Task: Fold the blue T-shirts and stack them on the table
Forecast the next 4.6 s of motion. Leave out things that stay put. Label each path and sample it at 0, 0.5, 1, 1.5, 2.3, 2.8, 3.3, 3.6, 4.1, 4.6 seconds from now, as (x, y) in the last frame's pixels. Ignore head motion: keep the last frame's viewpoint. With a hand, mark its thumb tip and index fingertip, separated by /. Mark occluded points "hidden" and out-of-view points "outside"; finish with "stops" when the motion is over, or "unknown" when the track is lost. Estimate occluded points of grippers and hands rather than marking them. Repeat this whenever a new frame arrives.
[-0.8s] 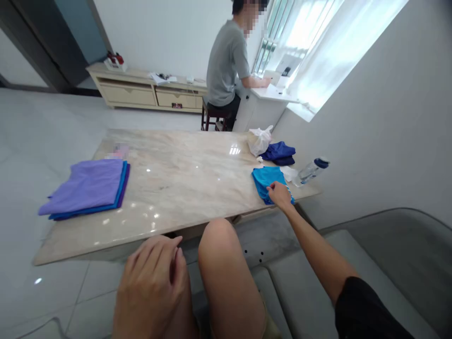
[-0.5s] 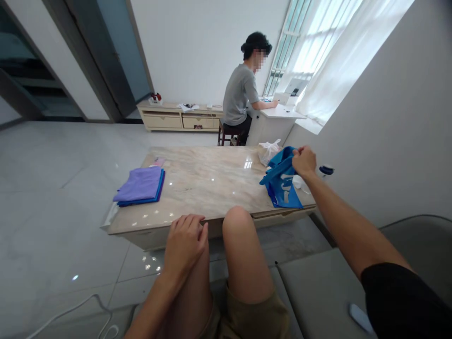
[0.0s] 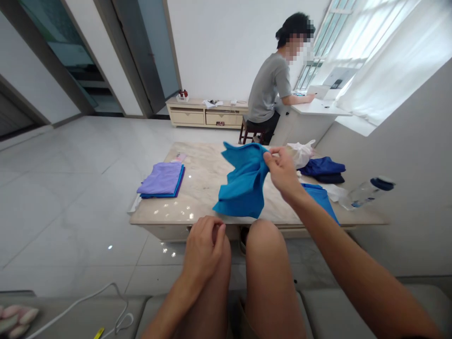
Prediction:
turquoise T-shirt with green logo: (244, 182) (214, 195) (240, 198) (240, 197) (238, 199) (244, 205) (234, 200) (239, 202) (245, 204) (241, 201)
left hand: (221, 226)/(224, 228) (207, 227)/(207, 219) (240, 154)/(237, 165) (243, 167)/(239, 173) (238, 171)/(230, 182) (247, 176)/(238, 185) unknown
right hand: (260, 150)/(267, 156) (209, 163)/(211, 163) (239, 158)/(242, 162) (234, 164)/(239, 171) (242, 162)/(245, 172) (244, 164)/(244, 173) (250, 188)/(258, 191) (254, 186)/(258, 187) (248, 180)/(256, 188) (255, 172)/(257, 175)

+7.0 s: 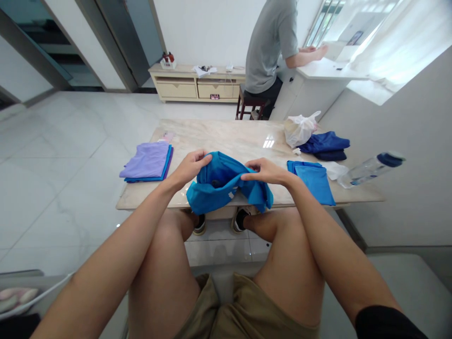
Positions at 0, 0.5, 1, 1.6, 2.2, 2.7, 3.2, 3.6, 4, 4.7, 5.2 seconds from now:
turquoise T-shirt with green logo: (226, 184) (204, 193) (211, 188) (211, 190) (223, 180) (223, 177) (221, 171) (230, 164) (231, 167) (232, 196) (233, 258)
left hand: (219, 158)/(210, 165) (201, 141)/(198, 149) (192, 141)/(191, 150) (200, 131)/(198, 143) (201, 155)/(193, 160) (188, 155)/(183, 149) (163, 133)/(160, 135) (115, 110)/(130, 116) (90, 88)/(108, 90) (77, 172)/(99, 166) (139, 280)/(153, 269)
right hand: (239, 177)/(241, 175) (222, 188)/(221, 191) (220, 165)/(218, 156) (229, 187)/(237, 188) (258, 144)/(257, 150) (264, 146)/(261, 139) (285, 134)/(280, 129) (319, 140)/(312, 138) (330, 153)/(324, 137) (358, 187)/(343, 184) (312, 256)/(311, 243)

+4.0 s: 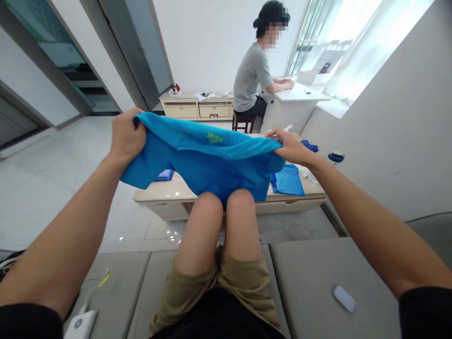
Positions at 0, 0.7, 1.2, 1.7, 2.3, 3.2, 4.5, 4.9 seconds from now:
turquoise T-shirt with green logo: (210, 158) (210, 173) (216, 222) (216, 206) (213, 174) (222, 180) stops
left hand: (144, 121)/(150, 121) (135, 158)/(142, 157) (155, 234)/(163, 227) (170, 216)/(172, 211) (139, 166)/(142, 168) (188, 147)/(185, 150) (212, 160)/(212, 155) (209, 153)/(209, 151)
right hand: (266, 149)/(264, 140) (286, 168)/(281, 168) (273, 222)/(270, 212) (265, 204)/(258, 198) (285, 155)/(284, 155) (247, 142)/(250, 142) (231, 160)/(233, 156) (231, 158)/(234, 153)

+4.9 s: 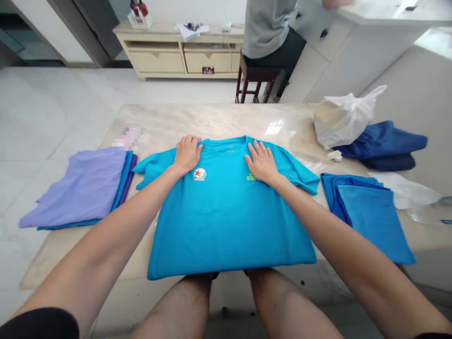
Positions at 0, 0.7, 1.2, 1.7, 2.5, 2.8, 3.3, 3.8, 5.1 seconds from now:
turquoise T-shirt with green logo: (228, 202) (233, 195) (229, 201) (228, 202) (230, 197) (227, 198) (227, 181) (225, 171) (225, 197)
left hand: (202, 146)/(202, 140) (211, 150)/(206, 137) (203, 223)/(201, 200) (195, 231)/(199, 209) (200, 203)/(201, 184) (200, 182)/(200, 166) (200, 155)/(200, 143) (202, 139)/(201, 130) (155, 287)/(153, 270)
right hand: (246, 156)/(248, 144) (249, 150)/(254, 139) (263, 225)/(264, 202) (263, 232)/(261, 207) (257, 209)/(260, 188) (251, 187)/(254, 170) (246, 159)/(250, 145) (245, 143)/(248, 131) (307, 275)/(303, 263)

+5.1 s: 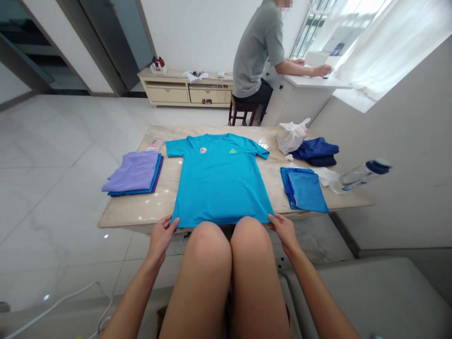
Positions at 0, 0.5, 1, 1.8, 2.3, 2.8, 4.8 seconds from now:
turquoise T-shirt with green logo: (220, 177) (220, 189) (219, 186) (218, 188) (218, 187) (218, 188) (225, 191)
left hand: (182, 218)/(177, 219) (183, 242)/(181, 244) (180, 218)/(180, 216) (190, 194)/(191, 187) (189, 194)/(192, 187) (189, 195)/(192, 187) (179, 166)/(170, 169)
right hand: (266, 216)/(267, 216) (258, 238)/(261, 243) (279, 188)/(277, 187) (273, 162)/(276, 163) (255, 150)/(259, 153) (245, 154)/(243, 156) (270, 178)/(268, 176)

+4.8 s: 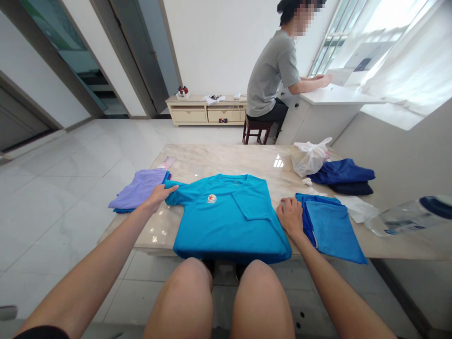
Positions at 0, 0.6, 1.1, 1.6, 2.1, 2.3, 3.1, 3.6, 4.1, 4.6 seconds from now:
left hand: (181, 186)/(173, 189) (181, 176)/(174, 183) (201, 179)/(198, 179) (217, 219)/(217, 216) (209, 182)/(215, 181) (212, 180)/(216, 182) (213, 182)/(214, 175) (218, 209)/(218, 198) (203, 194)/(201, 198) (167, 192)/(164, 193)
right hand: (282, 205)/(281, 201) (282, 204)/(281, 201) (282, 205)/(282, 202) (282, 205)/(282, 202) (283, 205)/(282, 202) (282, 205)/(282, 202) (283, 203)/(282, 199) (242, 208)/(244, 196) stops

